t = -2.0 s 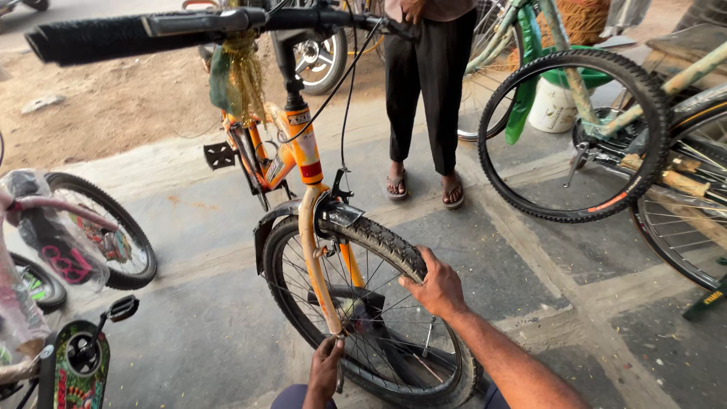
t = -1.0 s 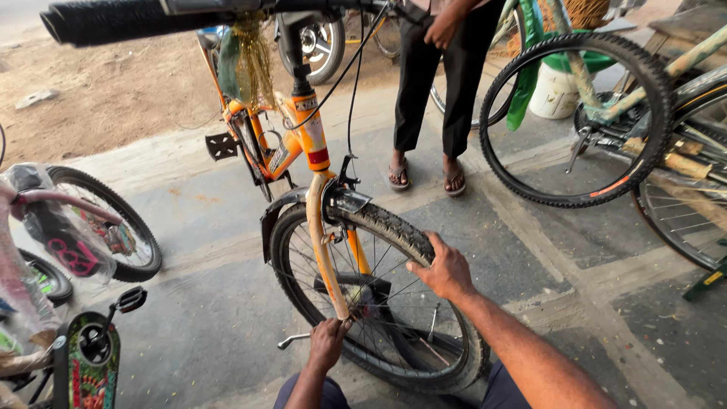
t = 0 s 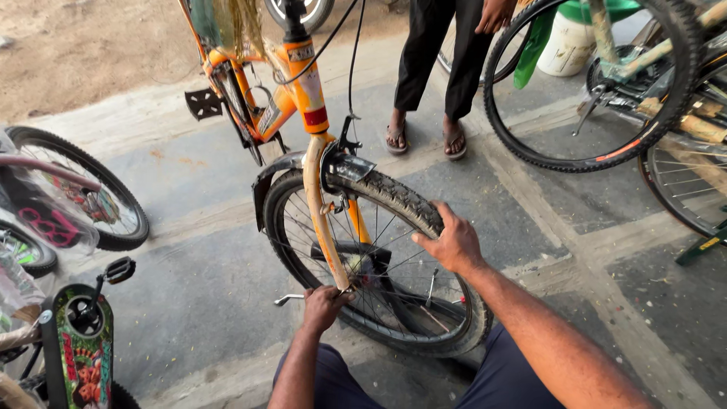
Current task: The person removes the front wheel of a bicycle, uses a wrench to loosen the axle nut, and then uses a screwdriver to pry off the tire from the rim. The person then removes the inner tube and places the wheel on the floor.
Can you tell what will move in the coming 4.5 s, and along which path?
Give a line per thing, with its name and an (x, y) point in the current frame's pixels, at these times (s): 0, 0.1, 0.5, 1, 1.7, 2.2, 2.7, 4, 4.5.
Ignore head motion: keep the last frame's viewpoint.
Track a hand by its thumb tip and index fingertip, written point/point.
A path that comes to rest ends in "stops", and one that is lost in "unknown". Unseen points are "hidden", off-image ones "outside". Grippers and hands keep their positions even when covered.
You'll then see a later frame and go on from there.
orange bicycle: (329, 176) (327, 178) (323, 185) (321, 178) (323, 164) (320, 166) (323, 173) (320, 169) (316, 169)
left hand: (353, 298)/(344, 299) (351, 294)/(345, 292) (354, 297)/(343, 288) (282, 266)/(282, 266) (286, 269)/(297, 283) (277, 270)/(287, 285) (261, 262)/(274, 270) (330, 298)/(312, 298) (333, 295)/(311, 294)

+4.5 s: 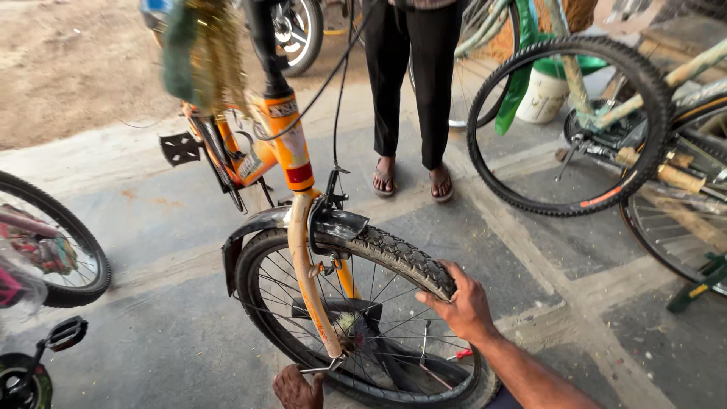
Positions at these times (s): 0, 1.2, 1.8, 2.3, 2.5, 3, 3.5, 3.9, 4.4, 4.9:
orange bicycle: (312, 227) (335, 292) (328, 274) (323, 239) (323, 234) (348, 281) (334, 270) (331, 253) (336, 277) (355, 319)
steel offset ring wrench: (310, 370) (305, 347) (279, 336) (279, 332) (283, 328) (290, 332) (284, 336) (299, 352) (378, 388) (327, 360)
left hand: (326, 363)/(300, 360) (295, 338)/(280, 333) (295, 332)/(279, 333) (277, 338)/(302, 340) (272, 328)/(281, 335) (232, 256)/(199, 254) (217, 290)/(189, 289) (269, 320)/(273, 324) (388, 397)/(423, 407) (337, 360)/(314, 341)

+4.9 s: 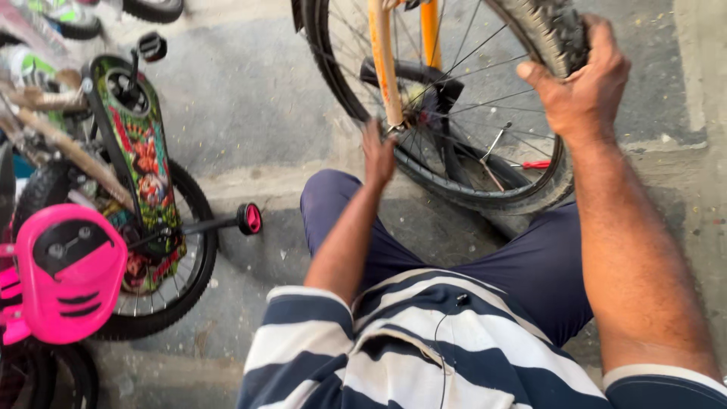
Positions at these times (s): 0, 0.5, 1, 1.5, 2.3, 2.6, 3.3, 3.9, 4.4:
orange bicycle: (437, 74) (424, 12) outside outside outside outside outside outside outside
steel offset ring wrench: (389, 133) (379, 142) (384, 140) (387, 140) (384, 145) (384, 145) (382, 147) (384, 140) (385, 142)
left hand: (398, 134)/(378, 112) (392, 138)/(391, 136) (395, 138)/(387, 136) (395, 137)/(392, 143) (394, 144)/(391, 146) (397, 144)/(390, 143) (396, 144)/(389, 139) stops
right hand: (525, 70)/(567, 31) (516, 67)/(568, 28) (507, 78)/(553, 33) (507, 81)/(550, 39) (505, 84)/(543, 48) (504, 84)/(543, 47) (505, 82)/(545, 46) (508, 81)/(549, 43) (508, 78)/(550, 39)

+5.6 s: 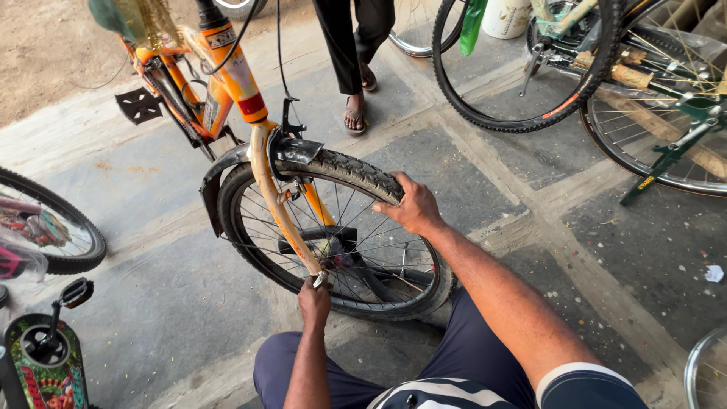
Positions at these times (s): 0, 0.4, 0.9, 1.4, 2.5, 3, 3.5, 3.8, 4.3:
orange bicycle: (284, 165) (314, 203) (327, 221) (325, 218) (276, 158) (278, 157) (284, 162) (284, 174) (311, 201)
steel offset ring wrench: (318, 282) (321, 268) (321, 265) (322, 265) (322, 275) stops
left hand: (327, 274)/(320, 275) (329, 264)/(322, 265) (330, 260)/(320, 259) (331, 259)/(320, 259) (328, 269)/(323, 270) (326, 272)/(318, 272) (330, 272)/(317, 271) (328, 269)/(321, 271) (329, 265)/(324, 268)
right hand: (373, 206)/(388, 178) (377, 195)/(394, 167) (381, 193)/(389, 166) (383, 194)/(392, 166) (376, 200)/(391, 173) stops

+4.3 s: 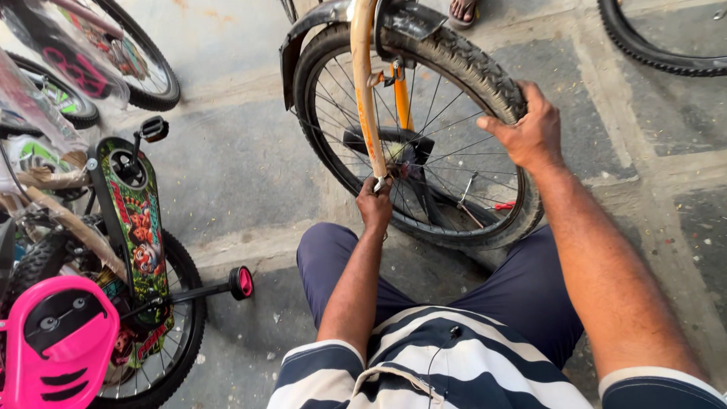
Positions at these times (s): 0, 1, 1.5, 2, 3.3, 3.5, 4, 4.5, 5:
orange bicycle: (398, 102) (413, 135) (427, 128) (443, 121) (447, 85) (438, 98) (411, 110) (411, 99) (413, 93)
steel offset ring wrench: (378, 189) (391, 238) (380, 244) (383, 231) (537, 64) (511, 75) (438, 174) (436, 176) (423, 171)
left hand: (389, 179)/(382, 181) (398, 216)/(392, 223) (393, 242)/(378, 246) (379, 236)/(378, 238) (468, 118)/(440, 108) (492, 127)/(435, 104) (434, 167)/(387, 120) (441, 162)/(392, 116) (443, 159)/(396, 112)
right hand: (477, 120)/(508, 87) (491, 116)/(510, 86) unknown

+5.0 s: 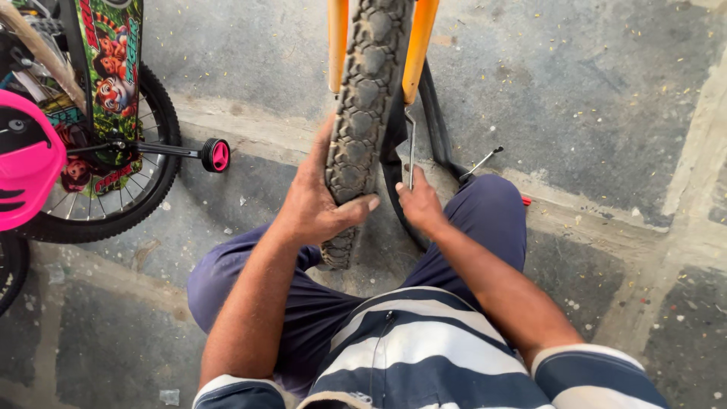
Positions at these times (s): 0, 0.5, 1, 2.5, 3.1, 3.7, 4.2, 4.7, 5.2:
orange bicycle: (369, 91) (366, 71) (375, 57) (351, 79) (339, 107) (343, 114) (326, 115) (263, 106) (271, 124)
steel offset ring wrench: (410, 153) (416, 185) hidden (404, 163) (410, 150) (418, 171) (417, 168) hidden hidden
left hand: (370, 202)/(337, 111) (361, 209)/(339, 113) (366, 213)/(350, 128) (338, 181)/(315, 122) (335, 180)/(310, 118) (339, 178)/(315, 117) (332, 177)/(311, 119) (325, 201)/(286, 135) (316, 186)/(285, 125)
right hand: (400, 184)/(405, 167) (405, 192)/(413, 181) (392, 198)/(394, 183) (391, 181)/(396, 183) (407, 150)/(414, 135) (404, 148)/(406, 149) (401, 182)/(403, 182) (385, 205)/(380, 188) (380, 176)/(384, 162)

